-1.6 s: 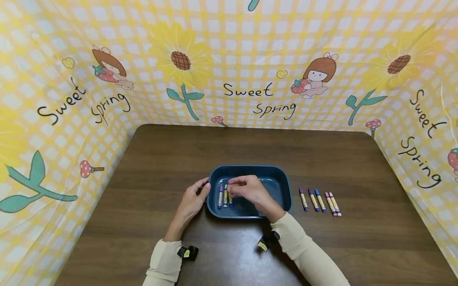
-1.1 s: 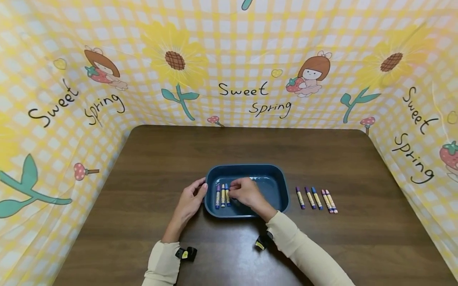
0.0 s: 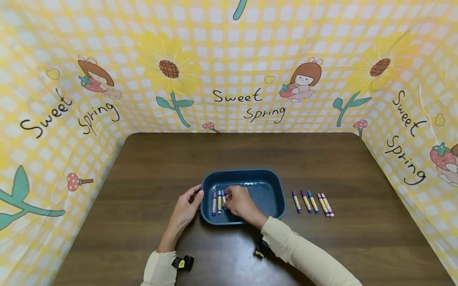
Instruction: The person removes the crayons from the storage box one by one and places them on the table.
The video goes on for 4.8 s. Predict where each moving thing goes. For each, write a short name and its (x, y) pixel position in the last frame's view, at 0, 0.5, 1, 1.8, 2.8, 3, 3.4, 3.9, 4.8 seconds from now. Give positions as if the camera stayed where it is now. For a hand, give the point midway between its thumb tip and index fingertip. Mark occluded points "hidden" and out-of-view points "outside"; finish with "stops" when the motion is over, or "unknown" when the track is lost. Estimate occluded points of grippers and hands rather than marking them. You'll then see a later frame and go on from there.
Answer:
blue crayon: (223, 199) (226, 198) (226, 199) (228, 198) (246, 186) (250, 184) (265, 182) (280, 182) (294, 184)
right hand: (216, 198) (220, 201) (220, 201) (219, 195) (238, 183) (242, 182) (257, 180) (271, 179) (285, 180)

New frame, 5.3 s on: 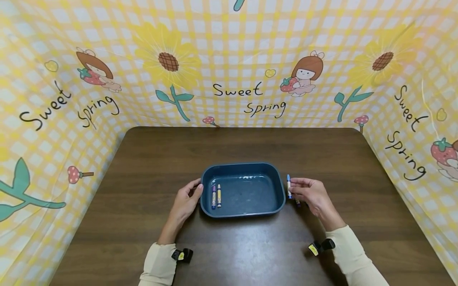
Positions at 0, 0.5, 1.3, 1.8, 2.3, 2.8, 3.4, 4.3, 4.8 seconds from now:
right hand: (280, 183) (277, 188) (281, 190) (281, 191) (282, 191) (281, 191) (287, 182) (279, 165) (260, 162)

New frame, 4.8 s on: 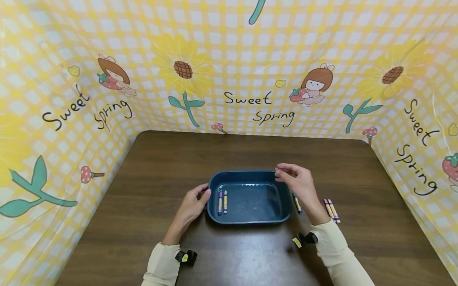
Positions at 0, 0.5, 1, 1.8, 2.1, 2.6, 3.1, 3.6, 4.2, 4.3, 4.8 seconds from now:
cream crayon: (225, 202) (225, 202) (225, 202) (225, 202) (225, 202) (226, 199) (228, 198) (229, 199) (233, 199) (235, 199) (251, 191)
right hand: (268, 168) (248, 172) (227, 182) (222, 189) (221, 193) (218, 196) (220, 198) (222, 201) (223, 196) (226, 195) (242, 187)

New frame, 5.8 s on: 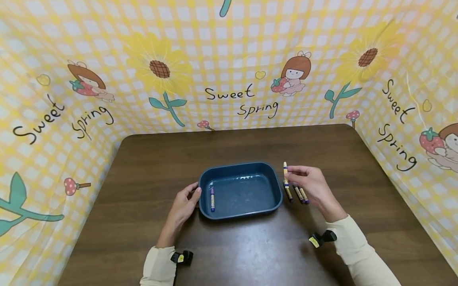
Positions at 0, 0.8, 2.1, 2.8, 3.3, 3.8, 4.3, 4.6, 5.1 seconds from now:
cream crayon: (286, 174) (309, 178) (329, 191) (326, 190) stops
right hand: (277, 170) (299, 175) (319, 188) (318, 188) (318, 181) (299, 167) (271, 161) (255, 162) (231, 167)

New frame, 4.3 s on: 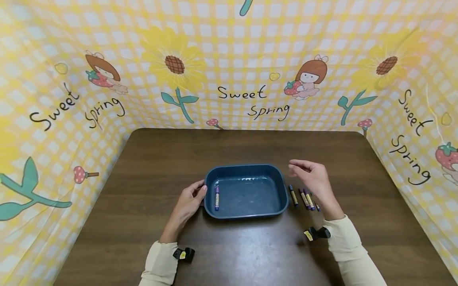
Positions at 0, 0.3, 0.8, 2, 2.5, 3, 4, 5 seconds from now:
light purple crayon: (217, 199) (217, 199) (217, 199) (217, 199) (217, 197) (218, 193) (224, 191) (249, 179)
right hand: (281, 164) (264, 164) (240, 168) (211, 189) (208, 194) (213, 195) (216, 188) (241, 176)

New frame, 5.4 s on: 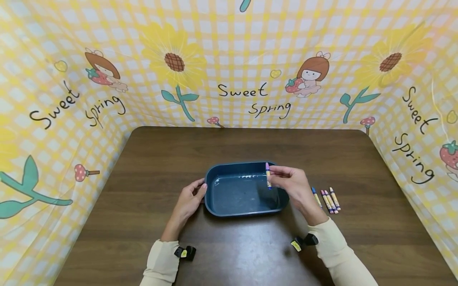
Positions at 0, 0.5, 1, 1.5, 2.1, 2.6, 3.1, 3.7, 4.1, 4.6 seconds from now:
light purple crayon: (268, 176) (288, 176) (304, 177) (319, 178) (336, 183) (341, 186) (340, 192) stops
right hand: (260, 173) (278, 172) (295, 173) (310, 175) (327, 180) (332, 184) (331, 188) (328, 191) stops

